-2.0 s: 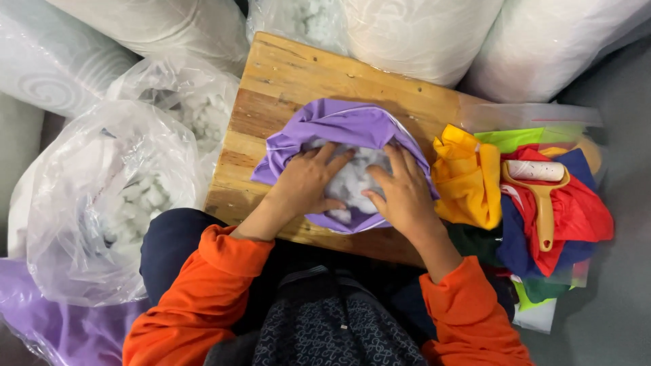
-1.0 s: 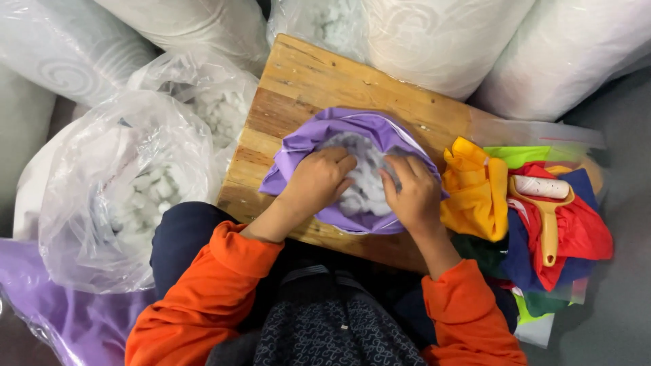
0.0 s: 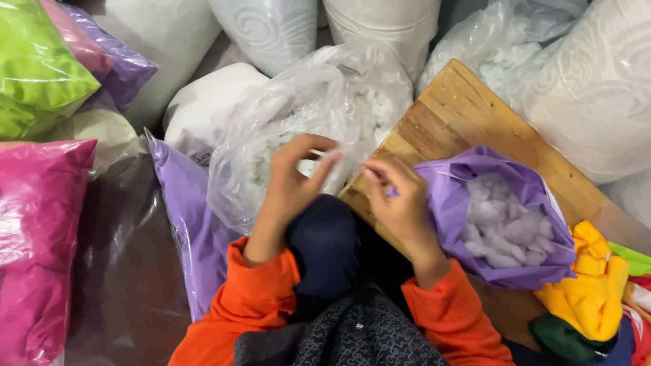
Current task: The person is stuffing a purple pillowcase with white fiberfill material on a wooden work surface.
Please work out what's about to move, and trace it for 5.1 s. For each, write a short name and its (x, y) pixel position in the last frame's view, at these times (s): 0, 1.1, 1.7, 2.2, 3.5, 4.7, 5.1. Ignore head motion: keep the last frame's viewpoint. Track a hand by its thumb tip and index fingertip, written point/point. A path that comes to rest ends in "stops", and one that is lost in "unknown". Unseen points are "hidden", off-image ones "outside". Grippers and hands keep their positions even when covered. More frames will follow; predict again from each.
handful of white fiberfill: hidden (292, 172) (336, 135) (576, 229) (520, 201) (537, 210) (499, 165)
left hand: (340, 162)/(337, 151) (294, 185)/(289, 167) (359, 211)/(355, 90) (557, 243)/(609, 206) (504, 210)/(547, 190) (526, 224)/(559, 200) (514, 191)/(533, 171)
right hand: (364, 171)/(360, 163) (315, 185)/(305, 176) (331, 171)/(337, 154) (555, 251)/(576, 226) (524, 225)/(536, 213) (533, 235)/(558, 211) (560, 244)/(570, 242)

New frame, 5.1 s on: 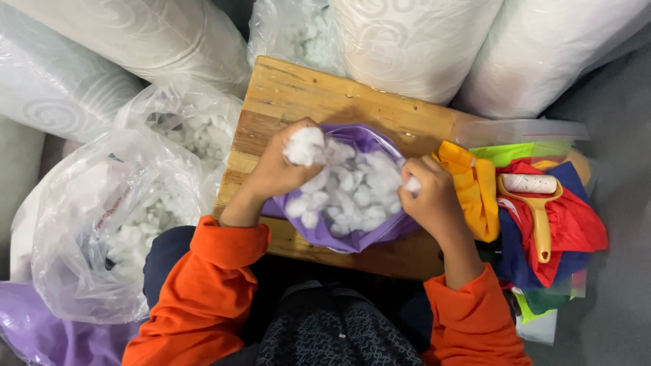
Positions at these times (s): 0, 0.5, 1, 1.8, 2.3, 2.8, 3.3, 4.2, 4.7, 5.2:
purple pillowcase: (346, 188) (344, 182) (347, 183) (343, 185) (344, 194) (344, 188) (342, 205) (353, 172) (352, 178) (344, 188)
handful of white fiberfill: (307, 148) (325, 173) (315, 145) (314, 130) (331, 163) hidden hidden hidden hidden hidden
left hand: (326, 166)/(329, 142) (315, 182)/(320, 165) (320, 161)/(324, 125) (311, 135)/(311, 111) (326, 176)/(326, 150) (334, 215)/(350, 180) (326, 213)/(343, 167) (301, 182)/(304, 144) (292, 176)/(299, 154) (332, 196)/(340, 182)
right hand: (401, 187)/(403, 184) (366, 192)/(372, 174) (378, 190)/(381, 157) (388, 181)/(397, 165) (363, 208)/(353, 177) (340, 224)/(338, 201) (368, 215)/(372, 178) (330, 216)/(319, 197) (357, 190)/(351, 174) (350, 210)/(348, 177)

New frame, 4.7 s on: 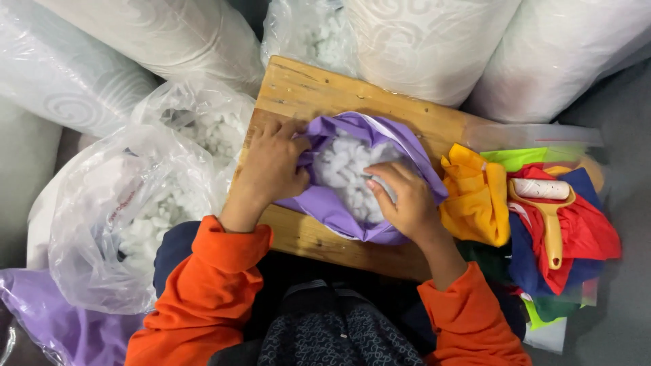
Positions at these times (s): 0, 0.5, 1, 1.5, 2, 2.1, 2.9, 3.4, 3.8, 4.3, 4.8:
purple pillowcase: (361, 177) (353, 187) stops
handful of white fiberfill: hidden hidden hidden hidden hidden hidden (142, 213) (145, 186) (147, 209) (361, 181) (342, 153)
left hand: (302, 173)/(309, 153) (341, 195)/(349, 181) (319, 194)/(331, 183) (247, 216)/(236, 179) (178, 242)/(132, 216) (182, 247)/(143, 215) (148, 224)/(139, 213) (135, 242)/(117, 225) (159, 280)/(88, 170) (373, 186)/(381, 168) (355, 160)/(356, 144)
right hand: (367, 189)/(360, 173) (359, 209)/(357, 176) (371, 201)/(369, 182) (260, 216)/(255, 216) (141, 231)/(130, 223) (156, 228)/(147, 219) (144, 201)/(138, 194) (139, 171)/(139, 159) (182, 202)/(183, 184) (390, 193)/(391, 187) (397, 190)/(396, 183)

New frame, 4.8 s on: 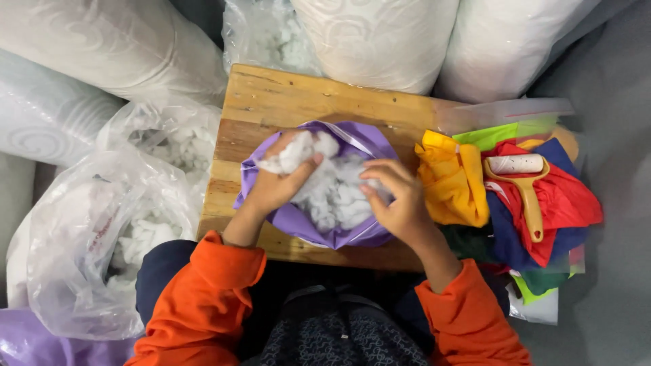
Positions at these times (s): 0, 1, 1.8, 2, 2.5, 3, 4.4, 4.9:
handful of white fiberfill: (303, 155) (328, 171) (281, 154) (298, 164) (295, 158) (275, 154) (330, 176) (338, 187)
left hand: (317, 160)/(316, 144) (337, 184)/(343, 159) (294, 149)/(293, 137) (298, 171)/(303, 133) (314, 174)/(314, 149) (304, 161)/(294, 149) (317, 163)/(308, 153) (345, 203)/(348, 161)
right hand: (364, 185)/(361, 178) (343, 193)/(358, 156) (342, 197)/(335, 177) (332, 198)/(333, 178) (332, 201)/(347, 162) (362, 170)/(365, 169) (374, 174)/(371, 176) (357, 188)/(360, 176)

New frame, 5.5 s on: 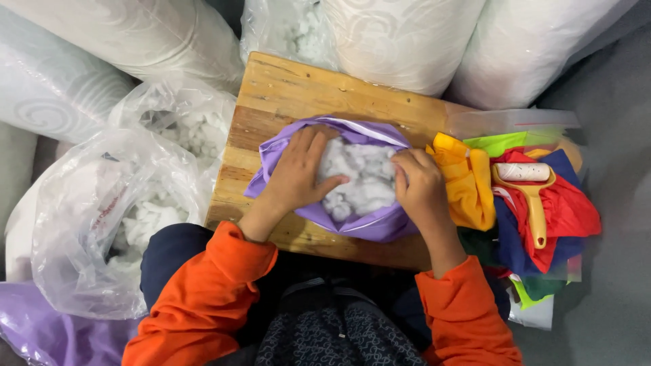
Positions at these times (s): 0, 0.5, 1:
left hand: (340, 174)/(335, 141) (308, 191)/(313, 184) (327, 201)/(336, 161)
right hand: (394, 170)/(388, 165) (379, 197)/(380, 181) (373, 182)/(372, 167)

